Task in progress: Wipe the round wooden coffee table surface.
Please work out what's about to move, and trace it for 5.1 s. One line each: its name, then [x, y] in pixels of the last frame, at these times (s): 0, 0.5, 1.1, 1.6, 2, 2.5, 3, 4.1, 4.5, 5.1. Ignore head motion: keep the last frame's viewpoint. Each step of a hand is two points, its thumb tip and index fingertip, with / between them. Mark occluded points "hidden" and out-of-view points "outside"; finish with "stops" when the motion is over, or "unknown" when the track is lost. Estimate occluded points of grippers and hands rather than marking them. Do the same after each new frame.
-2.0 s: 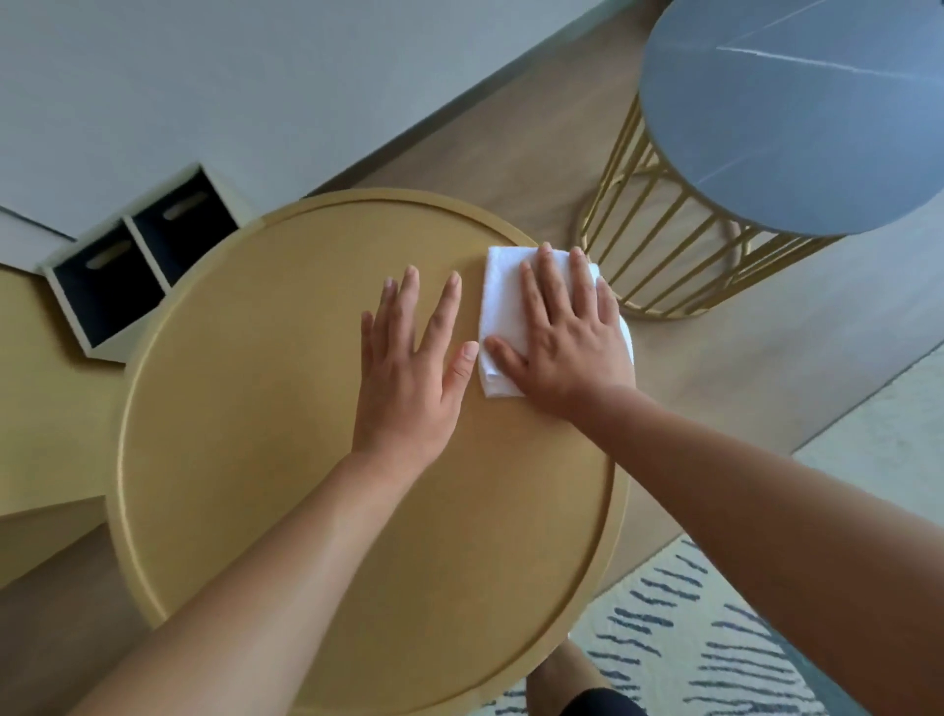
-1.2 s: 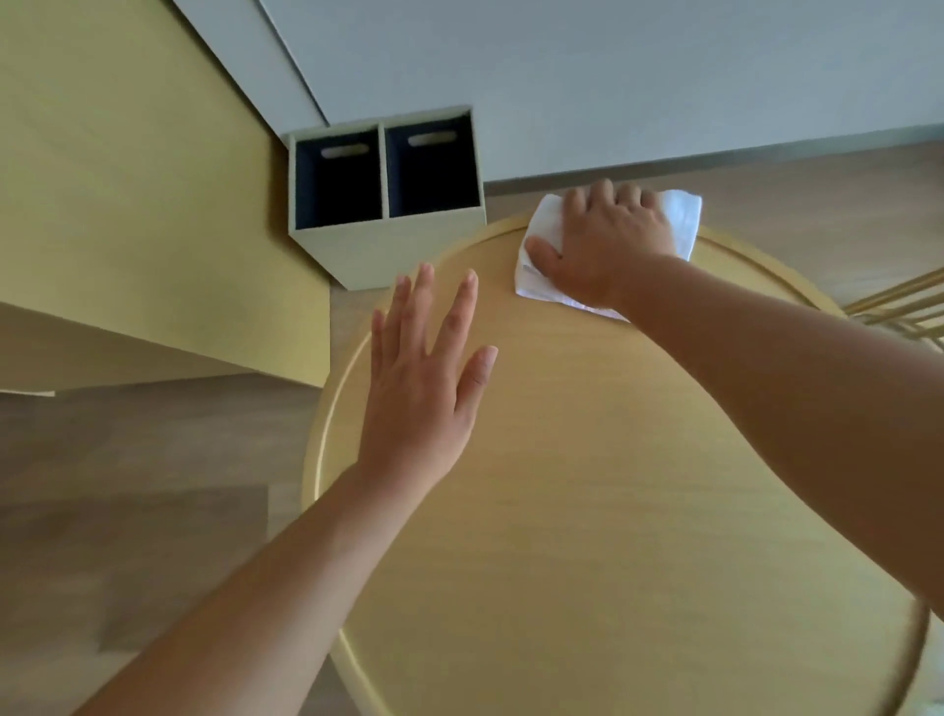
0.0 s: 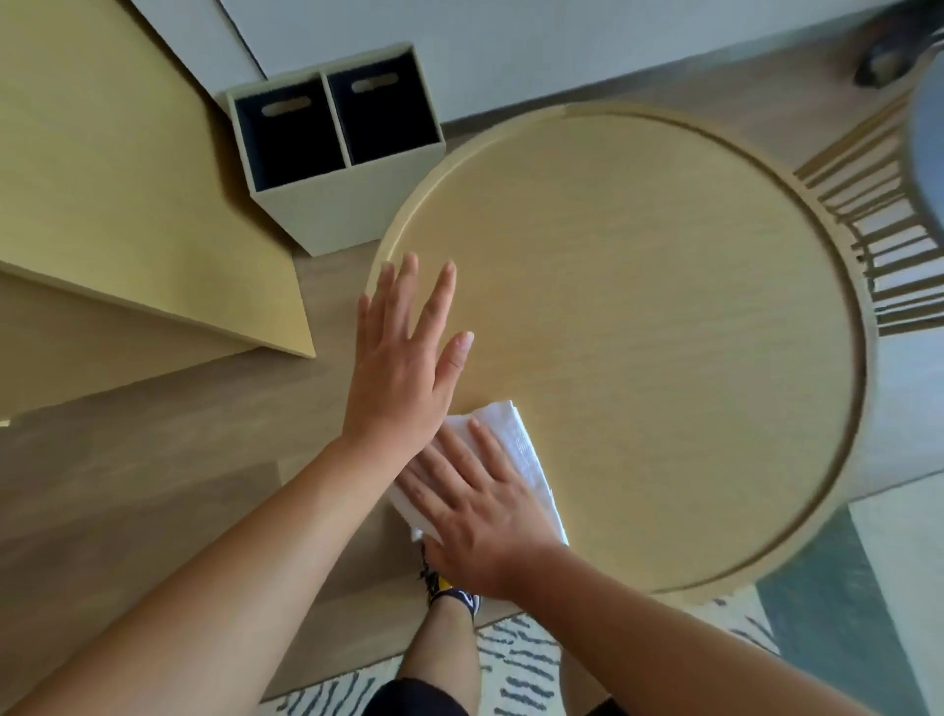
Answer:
white cleaning cloth: [479, 480] [656, 557] [816, 473] [813, 260] [716, 164] [493, 175] [413, 386] [735, 542] [848, 396] [723, 186]
left hand: [464, 330]/[446, 270] [737, 379]/[729, 317] [857, 323]/[845, 263] [813, 237]/[792, 182] [654, 217]/[627, 163] [438, 247]/[398, 194] [325, 300]/[288, 246] [830, 336]/[822, 265] [875, 281]/[857, 214] [677, 227]/[645, 166]
right hand: [427, 527]/[403, 450] [616, 603]/[600, 531] [790, 478]/[803, 414] [817, 228]/[841, 199] [691, 129]/[704, 127] [437, 172]/[448, 166] [360, 440]/[324, 385] [698, 593]/[717, 511] [829, 407]/[876, 352] [670, 203]/[673, 144]

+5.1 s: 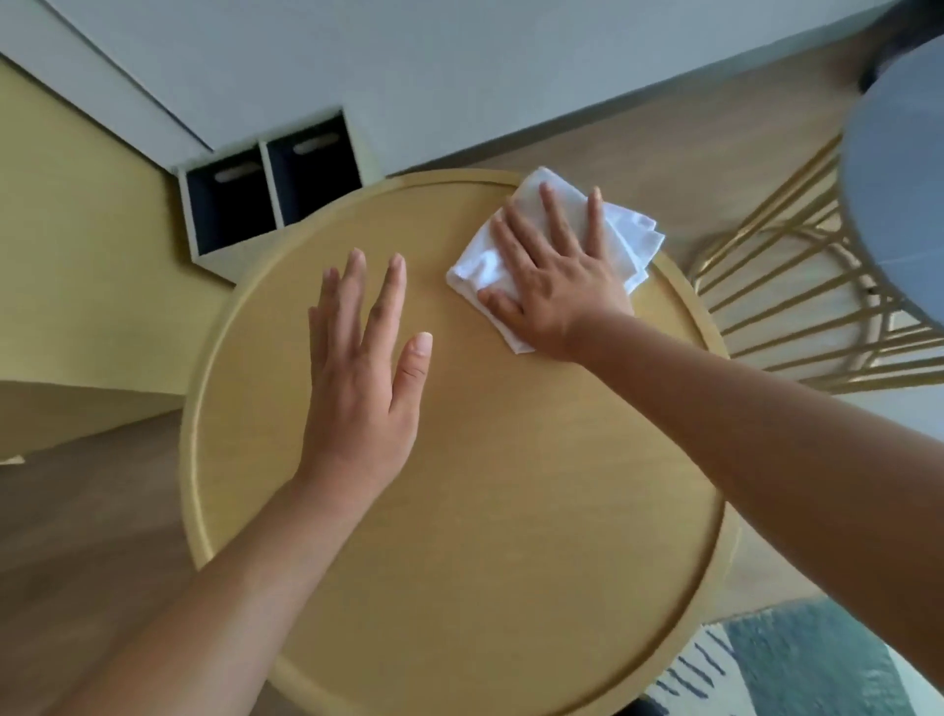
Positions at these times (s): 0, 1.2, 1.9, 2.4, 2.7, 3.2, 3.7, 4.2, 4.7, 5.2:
white cleaning cloth: [553, 258] [572, 400] [308, 328] [318, 493] [409, 511] [580, 376] [376, 294] [283, 468] [465, 584] [626, 407]
left hand: [417, 331]/[391, 263] [282, 412]/[264, 339] [136, 387]/[122, 325] [290, 474]/[288, 406] [453, 520]/[439, 436] [625, 385]/[596, 307] [404, 289]/[367, 223] [318, 468]/[283, 397] [501, 605]/[478, 503] [676, 425]/[652, 332]
right hand: [484, 282]/[503, 214] [490, 410]/[540, 341] [249, 337]/[271, 281] [300, 493]/[303, 424] [489, 501]/[493, 436] [635, 431]/[672, 373] [500, 384]/[526, 322] [373, 405]/[414, 341] [544, 454]/[590, 394] [706, 452]/[743, 390]

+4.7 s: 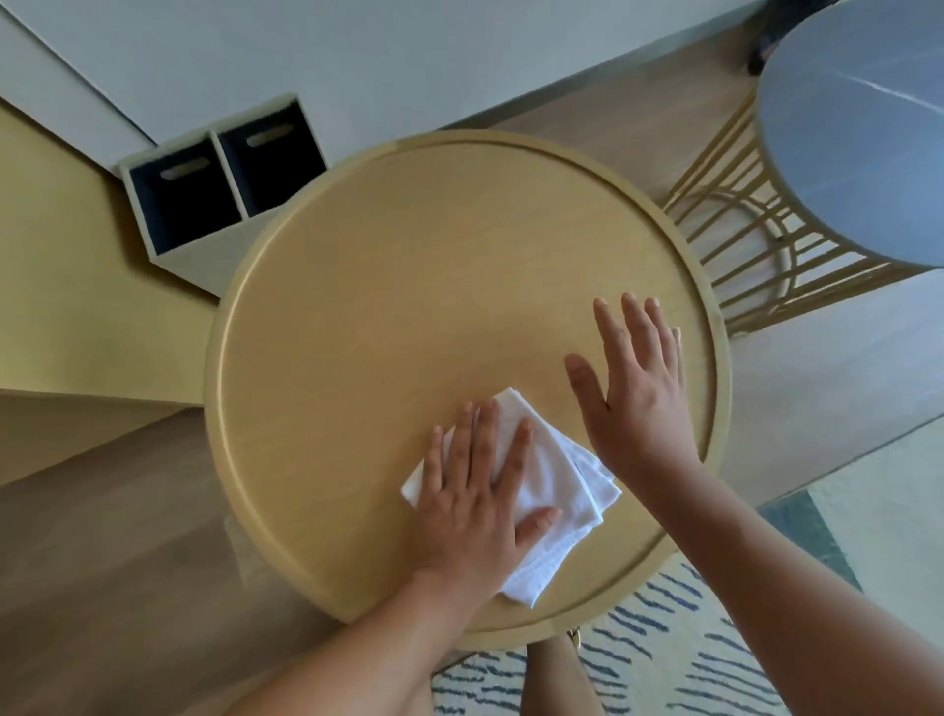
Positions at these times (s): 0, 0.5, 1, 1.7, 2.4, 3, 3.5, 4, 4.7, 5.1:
white cleaning cloth: [513, 495] [629, 322] [513, 212] [314, 297] [272, 419] [278, 439] [355, 505] [505, 558] [624, 477] [651, 391]
left hand: [549, 505]/[514, 423] [673, 328]/[642, 256] [553, 202]/[507, 147] [341, 279]/[285, 236] [201, 396]/[231, 373] [157, 403]/[185, 391] [243, 386]/[268, 371] [480, 507]/[504, 498] [579, 462]/[621, 437] [603, 401]/[662, 351]
right hand: [578, 355]/[605, 304] [708, 334]/[725, 286] [662, 311]/[678, 259] [454, 323]/[475, 267] [253, 441]/[241, 407] [255, 462]/[247, 428] [337, 575]/[318, 575] [490, 634]/[483, 642] [716, 556]/[689, 544] [712, 446]/[731, 430]

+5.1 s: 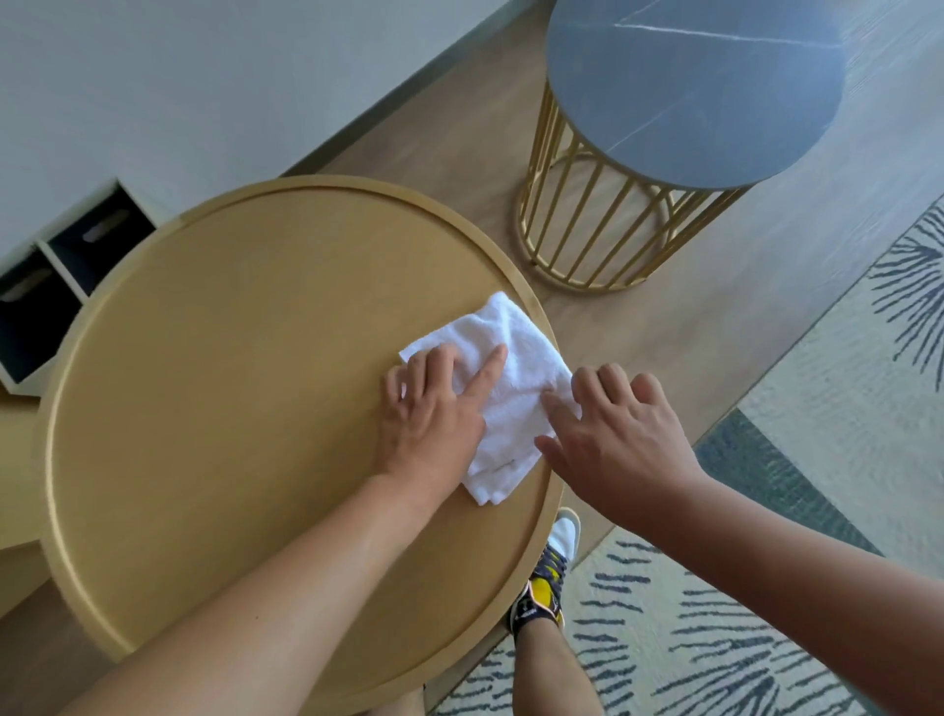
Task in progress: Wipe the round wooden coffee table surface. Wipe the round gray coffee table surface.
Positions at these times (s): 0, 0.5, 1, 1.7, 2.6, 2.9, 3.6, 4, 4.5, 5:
white cleaning cloth: [491, 393] [449, 286] [322, 234] [152, 303] [42, 229] hidden hidden hidden hidden hidden
left hand: [456, 414]/[493, 351] [428, 296]/[440, 238] [307, 247]/[295, 199] [158, 324]/[112, 292] outside unknown
right hand: [549, 433]/[574, 408] [474, 302]/[490, 263] [346, 234]/[354, 201] [153, 282]/[154, 257] [57, 122]/outside unknown

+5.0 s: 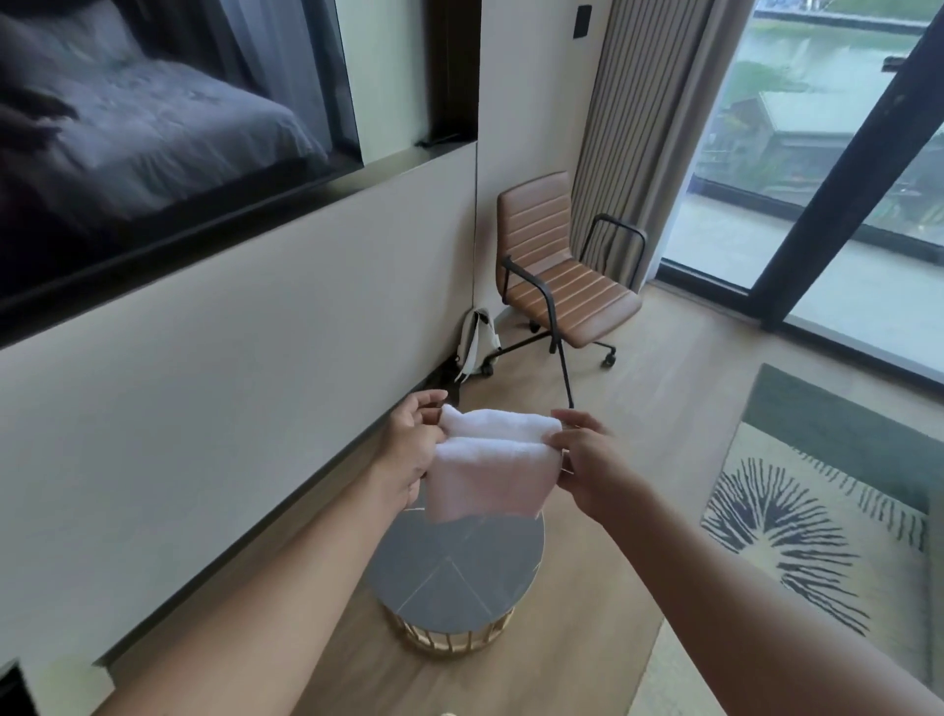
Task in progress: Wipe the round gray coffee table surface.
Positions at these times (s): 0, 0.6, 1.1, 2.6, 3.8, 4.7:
white cleaning cloth: [493, 465] [493, 348] [507, 294] [454, 375] [448, 456] [473, 528]
left hand: [436, 443]/[444, 401] [439, 366]/[453, 332] [457, 271]/[459, 230] [478, 358]/[451, 341] [395, 456]/[394, 440] [439, 551]/[435, 534]
right hand: [549, 446]/[549, 415] [532, 331]/[523, 316] [486, 247]/[479, 251] [460, 335]/[444, 351] [472, 416]/[469, 407] [483, 530]/[466, 512]

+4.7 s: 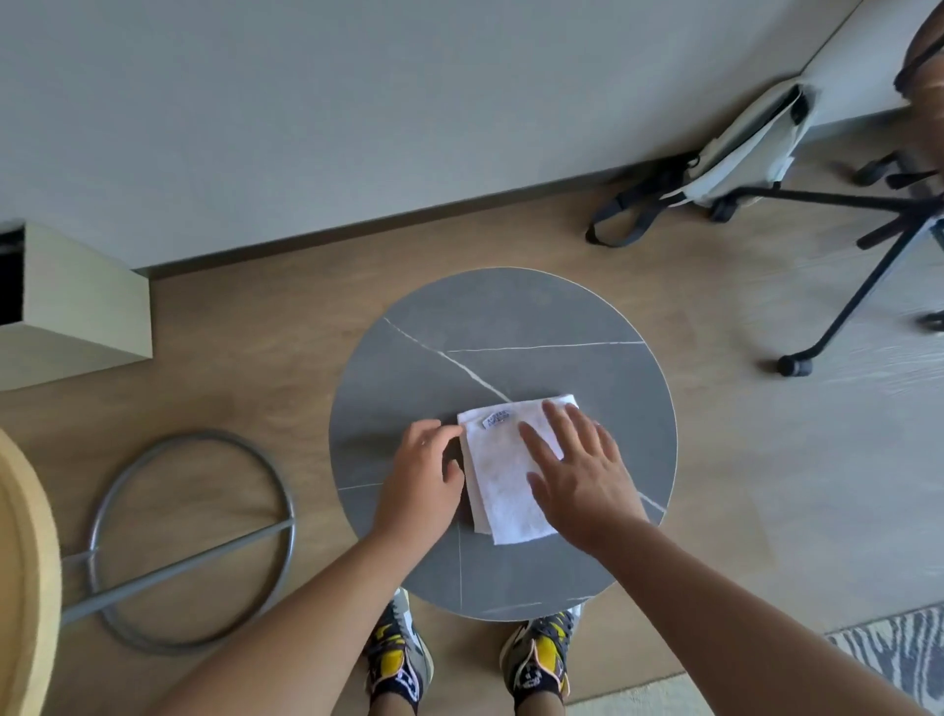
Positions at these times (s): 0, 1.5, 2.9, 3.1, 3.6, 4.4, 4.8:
white cleaning cloth: [524, 468] [431, 323] [523, 552] [582, 522] [623, 397] [494, 309] [385, 379]
left hand: [447, 465]/[458, 432] [337, 369]/[332, 329] [550, 594]/[560, 519] [607, 560]/[615, 490] [617, 390]/[623, 343] [368, 348]/[352, 312] [329, 405]/[306, 372]
right hand: [538, 482]/[533, 432] [388, 337]/[399, 285] [594, 459]/[613, 405] [636, 456]/[660, 406] [601, 408]/[627, 356] [452, 322]/[472, 273] [345, 407]/[369, 344]

